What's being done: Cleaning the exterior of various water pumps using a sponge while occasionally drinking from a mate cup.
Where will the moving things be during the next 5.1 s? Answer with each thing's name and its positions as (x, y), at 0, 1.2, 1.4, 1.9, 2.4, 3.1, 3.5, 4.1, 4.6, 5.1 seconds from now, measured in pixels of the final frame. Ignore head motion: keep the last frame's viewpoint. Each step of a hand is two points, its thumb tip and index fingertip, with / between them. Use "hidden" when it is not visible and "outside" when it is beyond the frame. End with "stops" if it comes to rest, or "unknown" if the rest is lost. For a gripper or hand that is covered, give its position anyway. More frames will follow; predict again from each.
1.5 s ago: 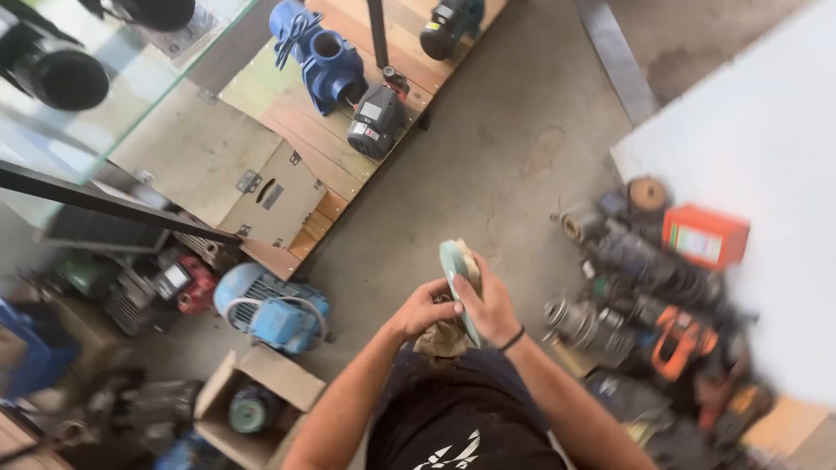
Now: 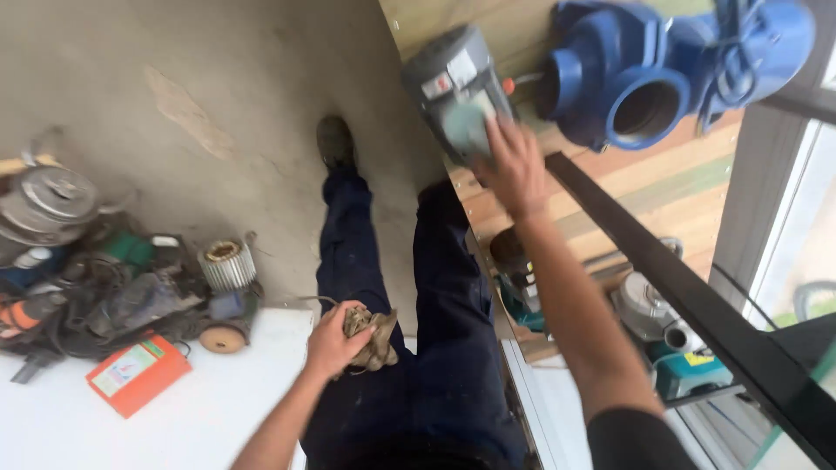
pale blue scrub brush: (473, 133) (501, 151) (532, 110) (524, 87) (505, 138) (456, 65) (408, 126) (495, 182) (442, 153) (501, 162)
dirty brown rag: (370, 337) (414, 323) (414, 323) (415, 322) (413, 320) (415, 323) (417, 321) (370, 263) (522, 214) (530, 229)
left hand: (373, 332)/(364, 309) (409, 312)/(403, 309) (409, 312)/(403, 309) (409, 311)/(405, 309) (408, 308)/(402, 306) (409, 310)/(406, 312) (410, 307)/(408, 308) (374, 258)/(363, 250) (496, 251)/(494, 213) (423, 202)/(425, 180)
right hand: (478, 161)/(488, 118) (497, 175)/(502, 157) (533, 136)/(541, 116) (525, 103)/(528, 80) (496, 165)/(503, 142) (460, 96)/(437, 46) (420, 127)/(398, 123) (489, 198)/(485, 173) (437, 162)/(429, 147) (488, 176)/(499, 156)

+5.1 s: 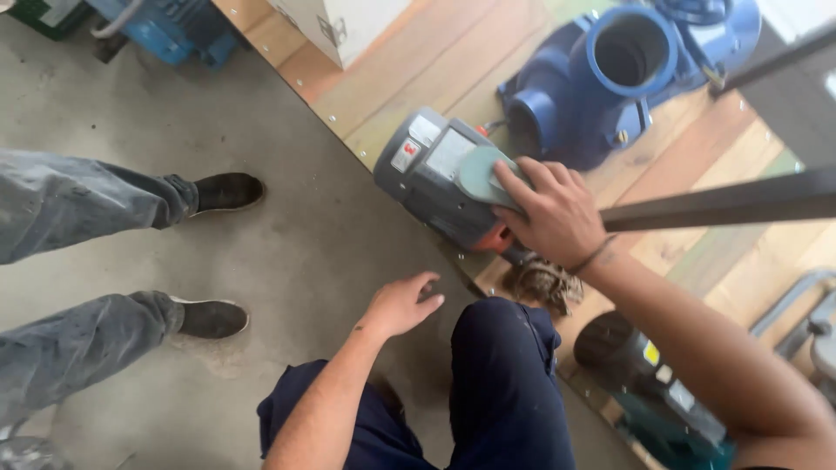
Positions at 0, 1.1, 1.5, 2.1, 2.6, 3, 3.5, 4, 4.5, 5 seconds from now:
pale blue scrub brush: (503, 180) (487, 137) (481, 152) (552, 173) (523, 216) (452, 140) (450, 127) (462, 152) (465, 149) (459, 246)
metal mate cup with straw: hidden hidden hidden hidden hidden hidden outside outside (135, 182) (171, 302)
left hand: (440, 298)/(436, 279) (461, 297)/(459, 280) (444, 296)/(440, 279) (451, 288)/(446, 270) (448, 289)/(444, 270) (454, 287)/(466, 277) (348, 264)/(351, 250) unknown
right hand: (499, 211)/(495, 168) (474, 166)/(482, 130) (486, 183)/(474, 153) (534, 200)/(548, 172) (511, 243)/(522, 212) (423, 159)/(437, 136) (442, 162)/(448, 121) (449, 175)/(456, 122) (459, 182)/(465, 137) (460, 273)/(458, 255)

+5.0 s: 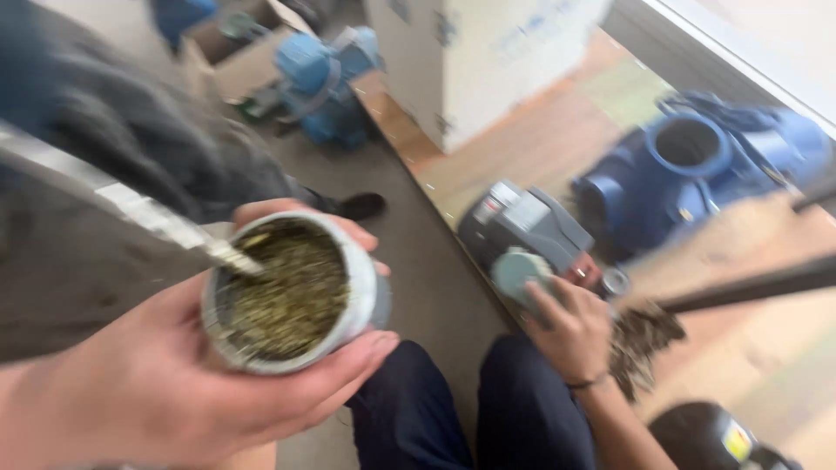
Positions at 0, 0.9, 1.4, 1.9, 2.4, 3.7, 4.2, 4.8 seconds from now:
pale blue scrub brush: (530, 282) (534, 297) (522, 286) (525, 293) (461, 296) (535, 179) (533, 166) (556, 182)
metal mate cup with straw: (298, 294) (369, 318) (418, 361) (490, 406) (589, 420) (576, 400) (609, 425) (608, 424)
left hand: (265, 262)/(366, 340) (404, 354)/(372, 256) (447, 376)/(414, 310) (510, 414)/(457, 335) (573, 401)/(527, 338) (598, 423)/(529, 333) (592, 444)/(560, 351) (589, 432)/(551, 347)
right hand: (529, 309)/(529, 287) (531, 312)/(528, 305) (539, 304)/(516, 287) (526, 314)/(520, 294) (467, 314)/(457, 300) (532, 192)/(533, 180) (533, 180)/(533, 167) (555, 199)/(552, 195)

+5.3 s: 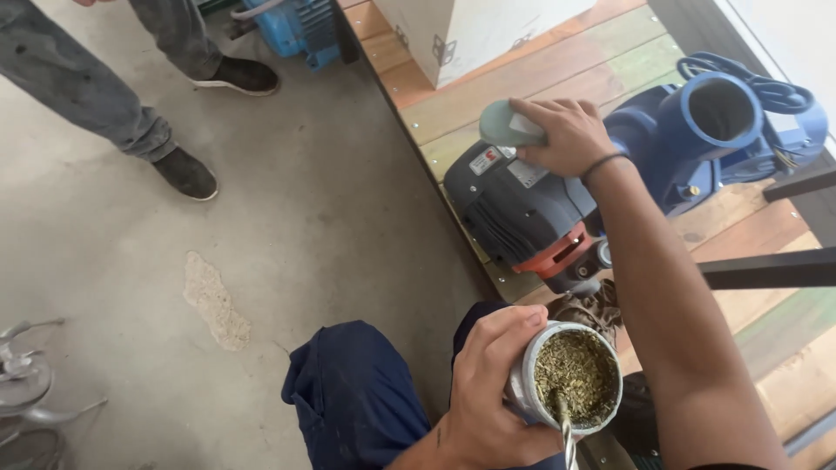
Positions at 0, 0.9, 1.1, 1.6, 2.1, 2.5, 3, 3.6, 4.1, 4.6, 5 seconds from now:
pale blue scrub brush: (520, 125) (514, 116) (497, 116) (505, 136) (501, 150) (500, 150) (500, 151) (563, 176) (512, 172) (557, 187) (622, 230)
metal mate cup with straw: (566, 379) (543, 403) (548, 393) (446, 270) (261, 123) (235, 123) (223, 130) (228, 128) (208, 120) (201, 110) (207, 92)
left hand: (585, 412)/(539, 319) (541, 451)/(511, 341) (562, 434)/(515, 334) (490, 311)/(416, 232) (295, 142)/(241, 100) (254, 129)/(202, 96) (240, 137)/(190, 102) (245, 135)/(199, 97) (222, 128)/(170, 90) (227, 118)/(234, 115) (229, 162)/(235, 174)
right hand: (520, 152)/(509, 101) (513, 148)/(516, 97) (495, 149)/(494, 97) (515, 159)/(513, 101) (498, 176)/(496, 133) (504, 174)/(504, 126) (500, 179)/(506, 129) (554, 214)/(569, 143) (499, 202)/(510, 149) (556, 222)/(565, 174) (608, 257)/(638, 218)

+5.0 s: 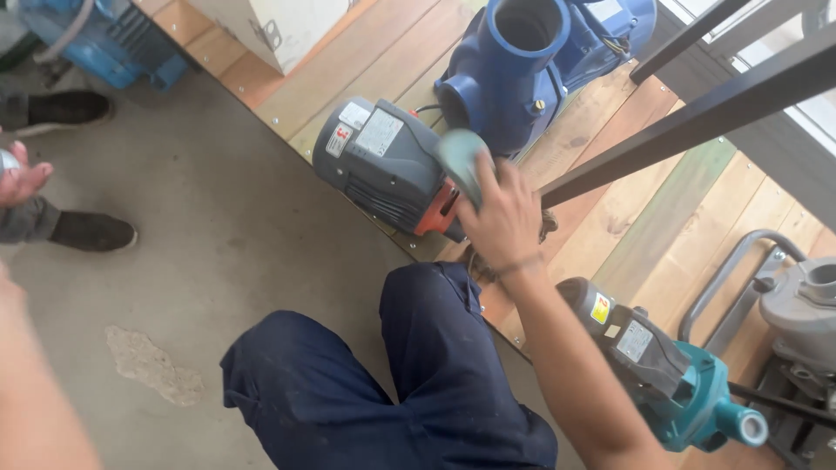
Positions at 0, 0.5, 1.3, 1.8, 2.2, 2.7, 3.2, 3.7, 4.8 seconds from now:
pale blue scrub brush: (468, 167) (472, 218) (490, 233) (498, 199) (498, 190) (487, 265) (460, 263) (450, 240) (418, 245)
left hand: (74, 227)/(89, 236) (430, 132)/(425, 107) (461, 138)/(431, 133) (458, 142)/(432, 135) (454, 139)/(433, 134) (446, 139)/(431, 134) (447, 140)/(433, 132) (448, 147)/(434, 138) (427, 117)/(414, 127)
right hand: (463, 197)/(478, 151) (469, 252)/(473, 219) (473, 241)/(495, 215) (494, 192)/(498, 186) (496, 168)/(502, 167) (465, 287)/(494, 258) (437, 286)/(469, 256) (456, 264)/(450, 239) (409, 270)/(426, 243)

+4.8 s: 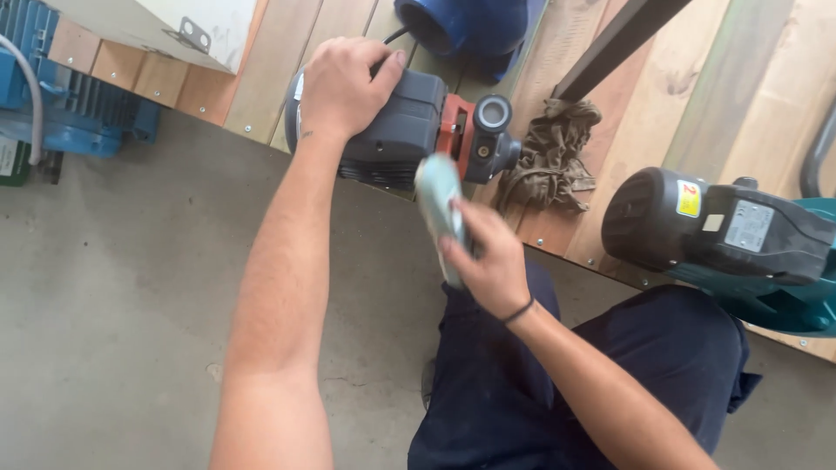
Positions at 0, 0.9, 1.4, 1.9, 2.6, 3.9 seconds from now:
pale blue scrub brush: (443, 211) (553, 167) (565, 165) (565, 165) (449, 150) (430, 145)
grey and orange water pump: (395, 128) (389, 122) (389, 124) (382, 108) (378, 120) (375, 119)
left hand: (398, 52)/(390, 71) (374, 86)/(354, 46) (367, 94)/(370, 71) (337, 46)/(336, 24) (377, 32)/(359, 29) (370, 35)/(357, 24)
right hand: (445, 240)/(453, 203) (545, 198)/(561, 166) (473, 145)/(487, 121) (502, 188)/(493, 148) (460, 179)/(456, 130) (479, 146)/(446, 127)

